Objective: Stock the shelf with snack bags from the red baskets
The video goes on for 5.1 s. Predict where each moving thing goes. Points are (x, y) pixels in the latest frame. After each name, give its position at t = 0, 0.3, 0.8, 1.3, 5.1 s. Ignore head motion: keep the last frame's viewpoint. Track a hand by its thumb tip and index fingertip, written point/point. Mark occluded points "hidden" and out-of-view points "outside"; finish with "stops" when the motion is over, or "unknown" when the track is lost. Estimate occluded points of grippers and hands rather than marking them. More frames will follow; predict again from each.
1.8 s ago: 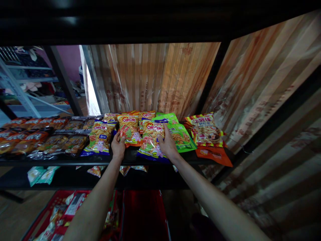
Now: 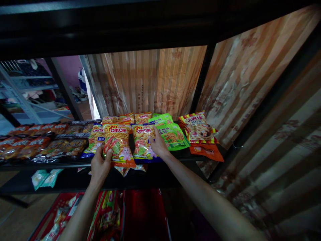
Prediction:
orange Mimi snack bag: (118, 145) (124, 153) (129, 153) hidden (132, 153)
blue-edged Mimi snack bag: (144, 143) (146, 145) (150, 145) stops
left hand: (112, 149)/(108, 148) (119, 159)/(114, 157) (127, 157)/(115, 148) unknown
right hand: (150, 136)/(153, 125) (150, 139)/(155, 127) (153, 140)/(153, 129) (150, 125)/(149, 118) unknown

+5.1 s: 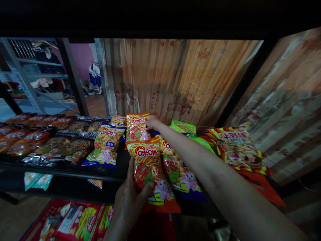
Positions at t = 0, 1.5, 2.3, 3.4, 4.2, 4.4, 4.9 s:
orange Mimi snack bag: (150, 174) (150, 174) (149, 174) hidden (141, 145) stops
blue-edged Mimi snack bag: (180, 167) (180, 167) (178, 166) (181, 166) (177, 162) (176, 162) (174, 162)
orange Mimi snack bag: hidden (137, 130) (141, 123) stops

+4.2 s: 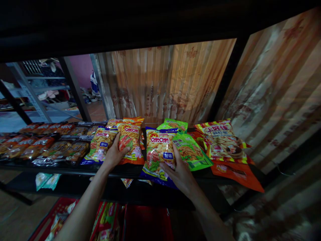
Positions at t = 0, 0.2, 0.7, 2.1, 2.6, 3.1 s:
blue-edged Mimi snack bag: (160, 155) (160, 155) (158, 155) (162, 151) (88, 151) (95, 148)
left hand: (128, 147)/(119, 133) (127, 147)/(119, 134) (124, 148)/(119, 134) (96, 146)/(96, 141) unknown
right hand: (161, 161)/(172, 142) (161, 161)/(172, 143) (160, 162)/(170, 143) (159, 161)/(175, 141) (88, 160)/(104, 137) (93, 159)/(106, 140)

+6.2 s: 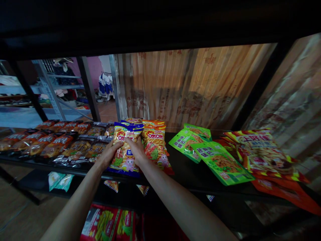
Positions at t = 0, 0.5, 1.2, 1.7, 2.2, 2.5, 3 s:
left hand: (124, 143)/(124, 139) (124, 141)/(124, 138) (119, 144)/(114, 141) (121, 150)/(112, 141) (116, 155)/(110, 145) (119, 155)/(113, 143) (133, 143)/(128, 132)
right hand: (126, 139)/(132, 134) (126, 137)/(132, 133) (124, 146)/(141, 133) (128, 152)/(138, 134) (131, 162)/(134, 143) (141, 170)/(138, 152) (156, 148)/(159, 134)

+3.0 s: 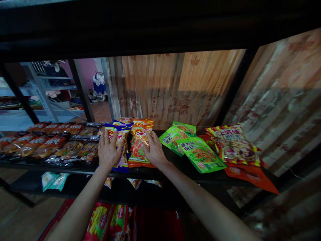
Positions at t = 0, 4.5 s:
right hand: (143, 145)/(146, 131) outside

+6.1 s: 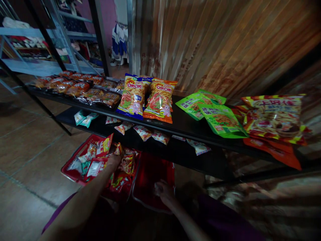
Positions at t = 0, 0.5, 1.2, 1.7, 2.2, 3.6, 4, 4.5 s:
red and yellow striped Oishi snack bag: hidden (143, 166) (147, 173) (154, 178) (162, 182) (169, 172) (162, 162) (165, 163)
small white snack packet: (159, 189) hidden hidden hidden hidden hidden (174, 188) (174, 188)
right hand: (157, 187)/(154, 184) (149, 176)/(149, 165) (160, 177)/(156, 170) (163, 168)/(161, 162) (178, 164)/(172, 164) (190, 157)/(183, 159) (183, 166)/(173, 159) (184, 168)/(178, 166)

